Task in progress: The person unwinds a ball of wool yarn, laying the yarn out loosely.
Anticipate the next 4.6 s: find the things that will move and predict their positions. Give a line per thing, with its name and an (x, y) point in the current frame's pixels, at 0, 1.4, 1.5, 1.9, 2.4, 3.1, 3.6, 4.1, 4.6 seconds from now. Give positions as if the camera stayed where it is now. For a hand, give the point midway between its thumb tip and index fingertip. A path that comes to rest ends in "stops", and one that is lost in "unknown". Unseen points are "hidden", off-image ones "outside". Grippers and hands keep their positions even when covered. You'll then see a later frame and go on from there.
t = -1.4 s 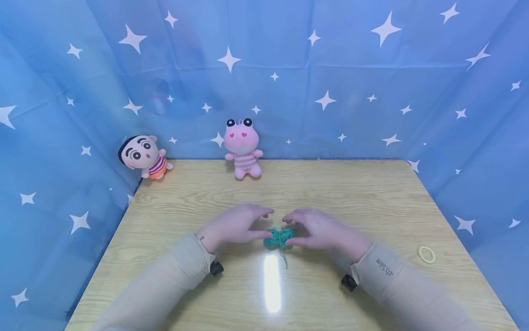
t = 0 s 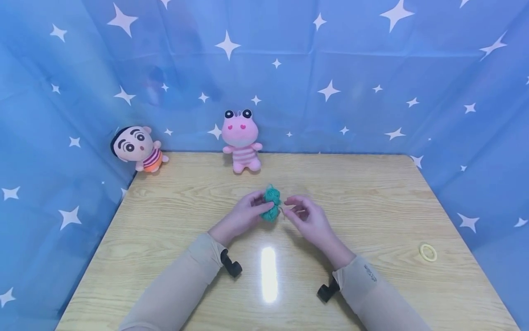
teal ball of wool yarn: (271, 203) (260, 204) (259, 203) (258, 202) (256, 203) (256, 203) (261, 205) stops
left hand: (281, 201) (276, 199) (274, 198) (272, 195) (271, 194) (272, 192) (277, 194) stops
right hand: (292, 206) (297, 205) (298, 204) (301, 202) (308, 198) (295, 207) (276, 210) (279, 211) (284, 208)

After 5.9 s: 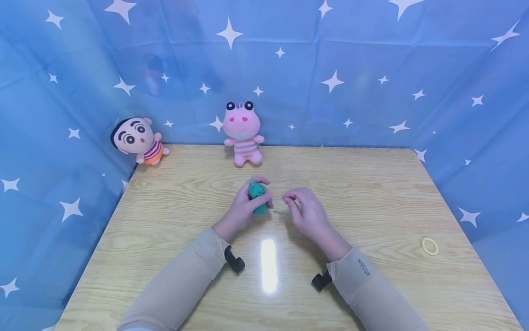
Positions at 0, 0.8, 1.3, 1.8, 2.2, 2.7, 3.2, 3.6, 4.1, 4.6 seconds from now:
left hand: (276, 189) (272, 191) (271, 187) (265, 183) (269, 185) (277, 190) (280, 193) (276, 190) stops
right hand: (291, 200) (308, 190) (321, 184) (338, 179) (337, 184) (286, 192) (283, 201) (299, 189) (307, 185) (314, 182)

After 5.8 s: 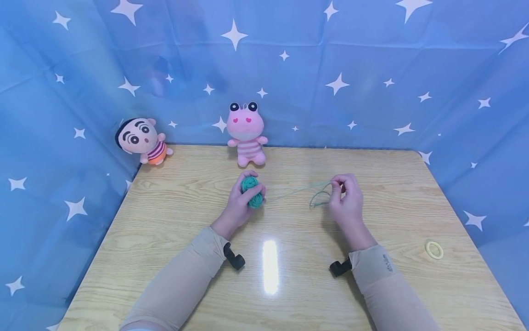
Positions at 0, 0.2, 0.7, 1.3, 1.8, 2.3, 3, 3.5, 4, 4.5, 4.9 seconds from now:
teal ball of wool yarn: (252, 191) (253, 189) (253, 189) (259, 192) (261, 192) (271, 203) (269, 206) (274, 204) (266, 196) (259, 192) (265, 195)
left hand: (265, 181) (265, 180) (267, 181) (273, 182) (273, 184) (280, 195) (284, 200) (279, 208) (281, 198) (274, 180) (280, 184)
right hand: (339, 182) (346, 183) (346, 189) (294, 193) (288, 196) (299, 187) (309, 181) (326, 175) (338, 177) (328, 189) (308, 185)

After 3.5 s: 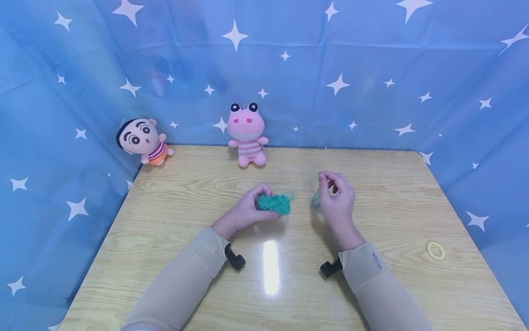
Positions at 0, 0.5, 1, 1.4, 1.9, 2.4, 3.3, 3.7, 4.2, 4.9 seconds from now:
teal ball of wool yarn: (274, 204) (267, 197) (259, 192) (266, 196) (265, 198) (265, 198) (269, 198) (262, 199) stops
left hand: (279, 208) (282, 198) (275, 181) (281, 184) (279, 189) (278, 190) (280, 200) (279, 193) (273, 185) (276, 186)
right hand: (327, 176) (339, 177) (329, 190) (309, 185) (296, 194) (322, 183) (348, 181) (350, 181) (357, 183) (294, 192)

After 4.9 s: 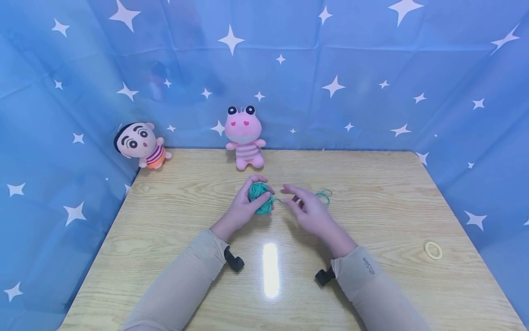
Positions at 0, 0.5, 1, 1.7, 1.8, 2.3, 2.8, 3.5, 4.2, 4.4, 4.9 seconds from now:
left hand: (274, 187) (272, 191) (278, 204) (275, 195) (273, 195) (274, 199) (274, 188) (272, 193) (282, 200) (275, 195) (277, 184)
right hand: (291, 193) (294, 195) (313, 185) (333, 179) (336, 178) (344, 187) (318, 189) (295, 195) (306, 188) stops

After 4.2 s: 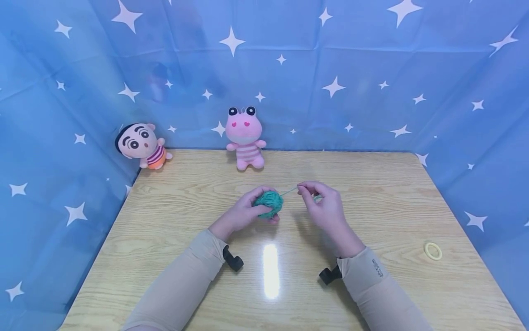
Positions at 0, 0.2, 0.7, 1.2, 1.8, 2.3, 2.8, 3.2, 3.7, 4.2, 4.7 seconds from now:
teal ball of wool yarn: (269, 204) (266, 200) (265, 200) (269, 200) (264, 192) (262, 196) (264, 202) (263, 203) (260, 193) (262, 191) (266, 194)
left hand: (282, 200) (276, 195) (277, 184) (279, 195) (277, 192) (276, 191) (280, 199) (273, 201) (270, 187) (275, 191) (282, 197)
right hand: (306, 188) (307, 188) (304, 189) (306, 187) (305, 189) (319, 183) (336, 175) (350, 173) (354, 184) (338, 196) (291, 194)

